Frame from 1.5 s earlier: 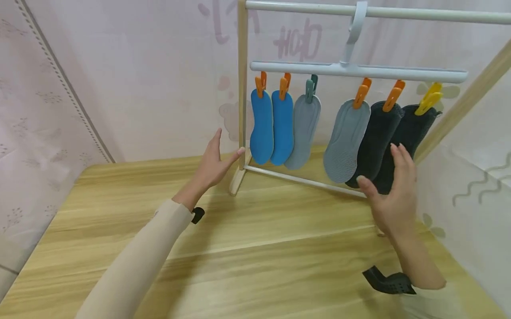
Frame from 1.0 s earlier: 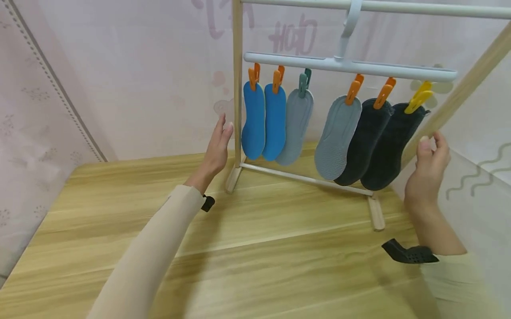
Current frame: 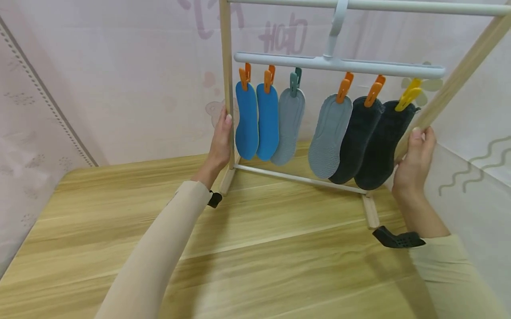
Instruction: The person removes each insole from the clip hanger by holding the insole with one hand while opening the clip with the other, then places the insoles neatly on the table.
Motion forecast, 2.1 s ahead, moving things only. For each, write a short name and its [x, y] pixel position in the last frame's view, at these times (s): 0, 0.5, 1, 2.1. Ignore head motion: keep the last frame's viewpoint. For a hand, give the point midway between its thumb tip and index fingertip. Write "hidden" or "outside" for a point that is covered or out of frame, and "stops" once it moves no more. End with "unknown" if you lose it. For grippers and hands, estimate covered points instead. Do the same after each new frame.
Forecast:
dark gray insole: [384, 145] [383, 146] [386, 146] [394, 147]
left hand: [237, 106] [238, 111] [237, 118] [240, 127]
right hand: [426, 126] [425, 129] [434, 131] [418, 117]

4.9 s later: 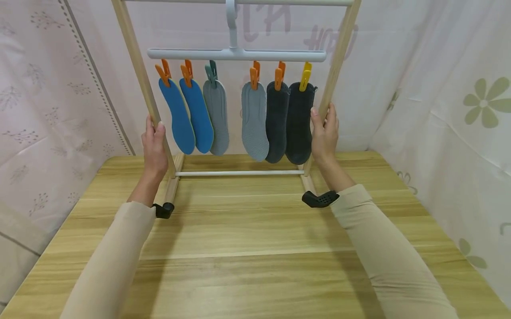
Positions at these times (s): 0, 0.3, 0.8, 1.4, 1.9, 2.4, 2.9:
left hand: [165, 118] [167, 116] [165, 119] [231, 146] [289, 177] [310, 166] [303, 160]
right hand: [331, 105] [333, 104] [333, 101] [328, 85] [323, 74] [318, 77] [318, 81]

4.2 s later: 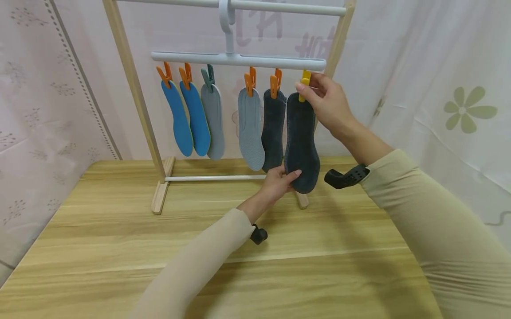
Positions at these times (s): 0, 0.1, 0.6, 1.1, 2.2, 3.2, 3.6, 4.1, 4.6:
dark gray insole: [301, 142] [301, 142] [298, 143] [293, 146] [294, 163] [292, 195] stops
left hand: [310, 170] [310, 170] [306, 171] [306, 171] [305, 185] [306, 207] [305, 209] [303, 210] [307, 210]

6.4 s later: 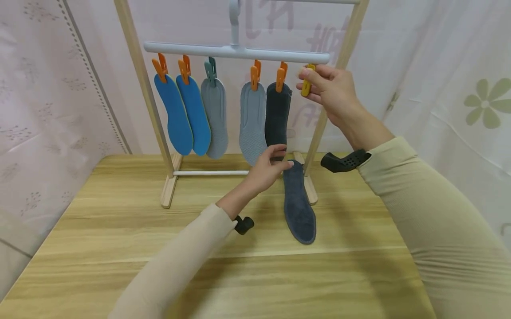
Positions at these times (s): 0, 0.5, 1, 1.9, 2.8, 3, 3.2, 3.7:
dark gray insole: [276, 121] [276, 125] [276, 126] [288, 135] [287, 144] stops
left hand: [298, 153] [280, 139] [276, 136] [292, 158] [302, 176] [302, 177] [302, 176] [299, 173]

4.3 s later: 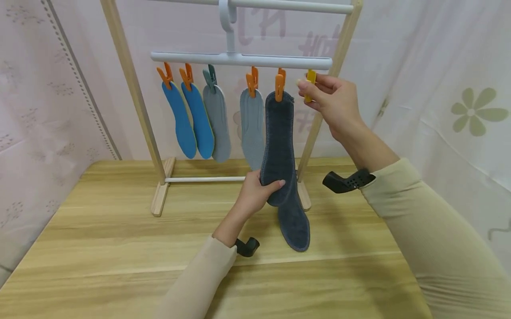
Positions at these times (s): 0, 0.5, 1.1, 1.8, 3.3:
right hand: [309, 80] [324, 81] [288, 84] [286, 69] [281, 75]

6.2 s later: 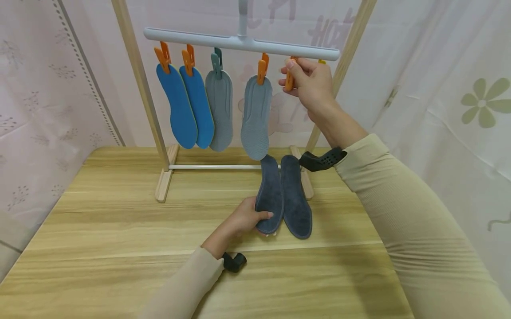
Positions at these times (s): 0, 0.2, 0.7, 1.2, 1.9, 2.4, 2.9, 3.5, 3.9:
left hand: [283, 210] [283, 210] [284, 213] [276, 212] [273, 211] [268, 199] [261, 176] [262, 150] [266, 153]

